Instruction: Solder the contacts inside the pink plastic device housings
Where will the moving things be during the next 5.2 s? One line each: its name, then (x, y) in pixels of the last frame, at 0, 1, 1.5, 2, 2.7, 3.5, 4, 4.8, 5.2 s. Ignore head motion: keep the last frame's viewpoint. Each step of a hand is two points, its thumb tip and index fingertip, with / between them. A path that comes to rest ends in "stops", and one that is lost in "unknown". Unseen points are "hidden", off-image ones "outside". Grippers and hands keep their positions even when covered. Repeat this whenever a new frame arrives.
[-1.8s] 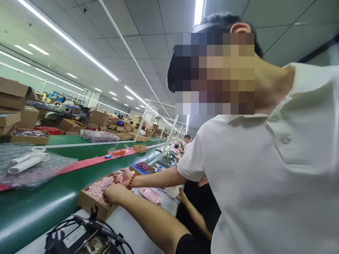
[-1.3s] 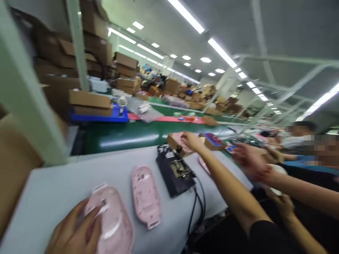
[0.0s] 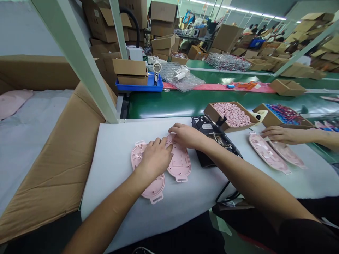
black soldering iron: (207, 124) (225, 132) (225, 148) (224, 174) (219, 176) (218, 169) (220, 171) (178, 157) (176, 158)
pink oval plastic housing: (179, 159) (179, 159) (186, 179) (185, 180) (184, 180) (185, 180) (185, 181) (174, 178) (174, 178)
left hand: (171, 152)/(170, 148) (172, 163)/(174, 151) (174, 180)/(177, 165) (174, 180)/(177, 165) (175, 180)/(177, 165) (175, 179)/(177, 165) (176, 179)/(178, 165) (145, 176)/(144, 158) (140, 175)/(143, 158)
right hand: (175, 137)/(169, 133) (228, 136)/(225, 133) unknown

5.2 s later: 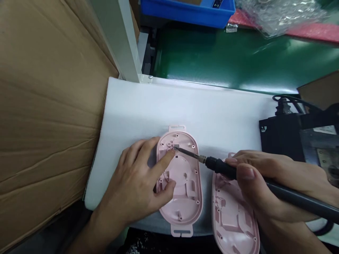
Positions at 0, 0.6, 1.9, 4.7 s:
black soldering iron: (250, 179) (246, 175) outside hidden
pink oval plastic housing: (235, 212) (235, 212) (280, 246) hidden
pink oval plastic housing: (180, 179) (179, 179) (245, 241) hidden
left hand: (166, 175)/(174, 151) (164, 175)/(172, 152) (219, 212)/(220, 179) (178, 201)/(191, 199)
right hand: (237, 158)/(235, 174) (234, 155)/(235, 173) outside unknown

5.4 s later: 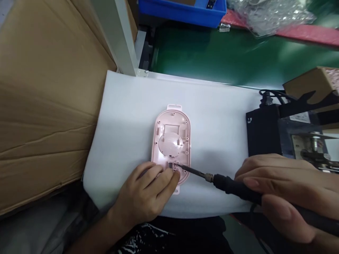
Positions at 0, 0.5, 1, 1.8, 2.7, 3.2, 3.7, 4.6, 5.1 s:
black soldering iron: (252, 193) (244, 190) (242, 182) (234, 189) (231, 183) (293, 150) outside outside outside
pink oval plastic housing: (172, 147) (173, 147) (180, 157) (188, 162) (188, 162) (186, 163) (249, 186) outside outside
left hand: (166, 180)/(178, 174) (164, 181)/(177, 175) (160, 189)/(172, 187) (155, 192)/(171, 187) (156, 191)/(171, 186) (159, 191)/(171, 188) unknown
right hand: (259, 190)/(244, 187) (240, 179)/(232, 185) (240, 176)/(242, 180) (226, 180)/(224, 187) (221, 170)/(228, 185) unknown

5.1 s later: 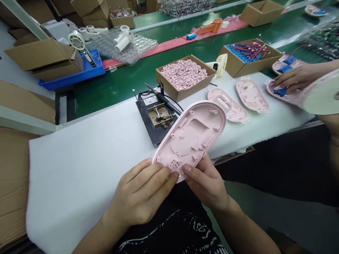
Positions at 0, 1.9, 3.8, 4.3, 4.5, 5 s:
black soldering iron: (165, 101) (165, 101) (165, 104) (152, 122) (146, 130) (128, 154)
pink oval plastic housing: (190, 141) (163, 180) hidden hidden hidden hidden
pink oval plastic housing: hidden hidden (100, 168) (108, 183) (107, 182) (106, 180)
left hand: (165, 180)/(177, 176) (142, 234)/(156, 226) (105, 177)/(101, 162) (109, 180)/(105, 166) (106, 178)/(106, 165) (105, 177)/(108, 164)
right hand: (187, 164)/(187, 136) (166, 212)/(186, 184) (160, 108)/(162, 106) unknown

